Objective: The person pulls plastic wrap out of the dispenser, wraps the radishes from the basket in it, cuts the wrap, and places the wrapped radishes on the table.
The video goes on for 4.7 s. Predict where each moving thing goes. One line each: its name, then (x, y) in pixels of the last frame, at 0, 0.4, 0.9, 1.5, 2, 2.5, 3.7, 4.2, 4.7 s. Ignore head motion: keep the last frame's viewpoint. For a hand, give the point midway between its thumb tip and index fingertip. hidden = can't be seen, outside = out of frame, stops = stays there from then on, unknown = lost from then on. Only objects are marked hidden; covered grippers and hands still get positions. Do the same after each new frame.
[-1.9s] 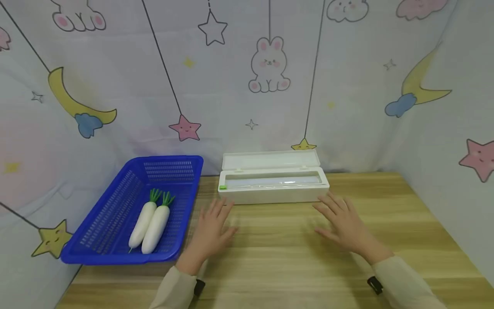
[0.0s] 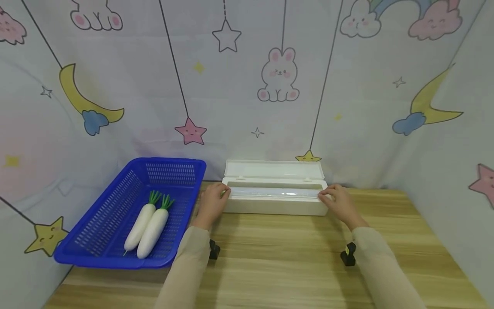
clear plastic wrap sheet: (275, 194) (276, 193) (276, 188) (276, 183) (277, 178) (277, 171) (278, 156) (281, 166) (284, 199)
left hand: (227, 190) (227, 185) (227, 180) (224, 172) (224, 164) (222, 152) (215, 128) (211, 147) (205, 203)
right hand: (313, 195) (315, 190) (315, 185) (318, 178) (323, 169) (326, 157) (335, 131) (345, 151) (357, 206)

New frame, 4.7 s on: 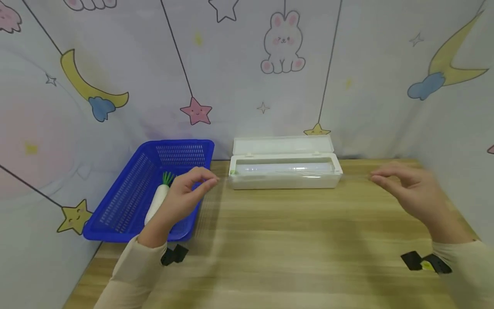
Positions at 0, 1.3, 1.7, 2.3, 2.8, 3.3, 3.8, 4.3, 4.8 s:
clear plastic wrap sheet: (290, 175) (288, 211) (287, 213) stops
left hand: (213, 182) (227, 249) (228, 251) (230, 254) (230, 253) (230, 251) (230, 252) (226, 256) (201, 206)
right hand: (366, 178) (345, 249) (340, 253) (336, 254) stops

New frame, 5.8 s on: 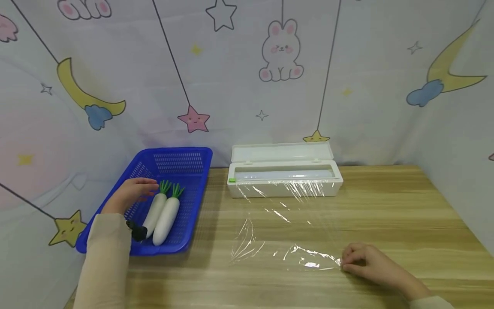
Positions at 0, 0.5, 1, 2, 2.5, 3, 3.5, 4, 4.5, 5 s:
white radish with green top: (155, 213) (155, 213) (155, 212) (154, 198) (165, 184) (210, 187) (253, 204) (276, 227) (281, 232) (284, 238)
left hand: (156, 183) (155, 195) (154, 204) (154, 189) (167, 173) (213, 177) (251, 198) (274, 222) (278, 229) (282, 234)

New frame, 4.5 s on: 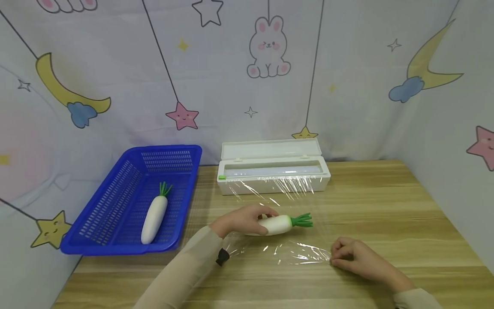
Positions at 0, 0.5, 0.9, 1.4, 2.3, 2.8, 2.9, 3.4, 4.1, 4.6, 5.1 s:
left hand: (268, 224) (272, 229) (272, 232) (271, 232) (225, 254) (220, 258) (220, 258) (220, 258) (218, 246) (219, 234) (220, 233)
right hand: (325, 261) (324, 261) (325, 261) (325, 262) (325, 261) (325, 260) (325, 260) (325, 255) (325, 244) (324, 231) (321, 227)

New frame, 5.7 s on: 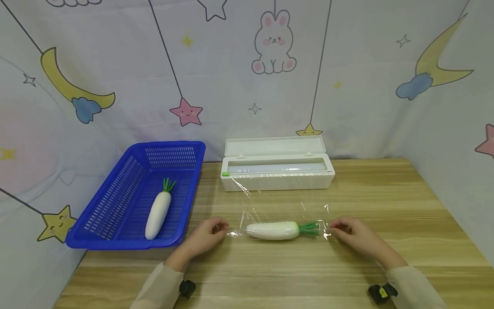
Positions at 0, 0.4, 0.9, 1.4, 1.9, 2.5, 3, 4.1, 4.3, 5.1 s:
white radish with green top: (276, 231) (276, 231) (275, 231) (275, 230) (275, 226) (275, 221) (274, 219) (272, 213) (273, 213) (273, 209)
clear plastic wrap sheet: (279, 209) (279, 209) (279, 209) (278, 208) (278, 206) (278, 204) (277, 202) (276, 199) stops
left hand: (224, 228) (237, 232) (256, 242) (256, 235) (256, 229) (257, 222) (257, 217) (255, 213) (255, 212) (255, 206)
right hand: (324, 228) (322, 224) (294, 238) (289, 233) (288, 228) (286, 220) (284, 217) (283, 211) (283, 210) (283, 204)

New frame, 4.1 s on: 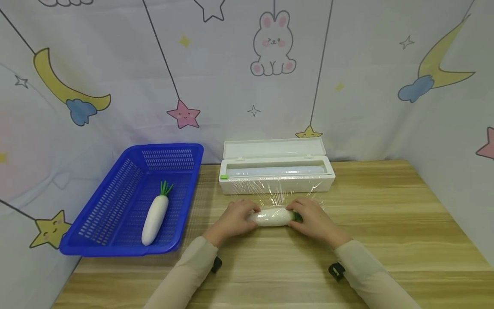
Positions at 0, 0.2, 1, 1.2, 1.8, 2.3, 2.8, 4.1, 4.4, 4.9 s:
white radish with green top: (272, 217) (272, 217) (272, 212) (272, 212) (272, 210) (272, 208) (271, 205) (270, 204) (271, 205) (270, 211)
left hand: (254, 217) (254, 216) (254, 210) (253, 210) (254, 207) (254, 206) (253, 204) (253, 202) (252, 202) (241, 193)
right hand: (282, 215) (282, 214) (282, 208) (282, 208) (282, 208) (283, 204) (282, 202) (282, 201) (282, 202) (275, 195)

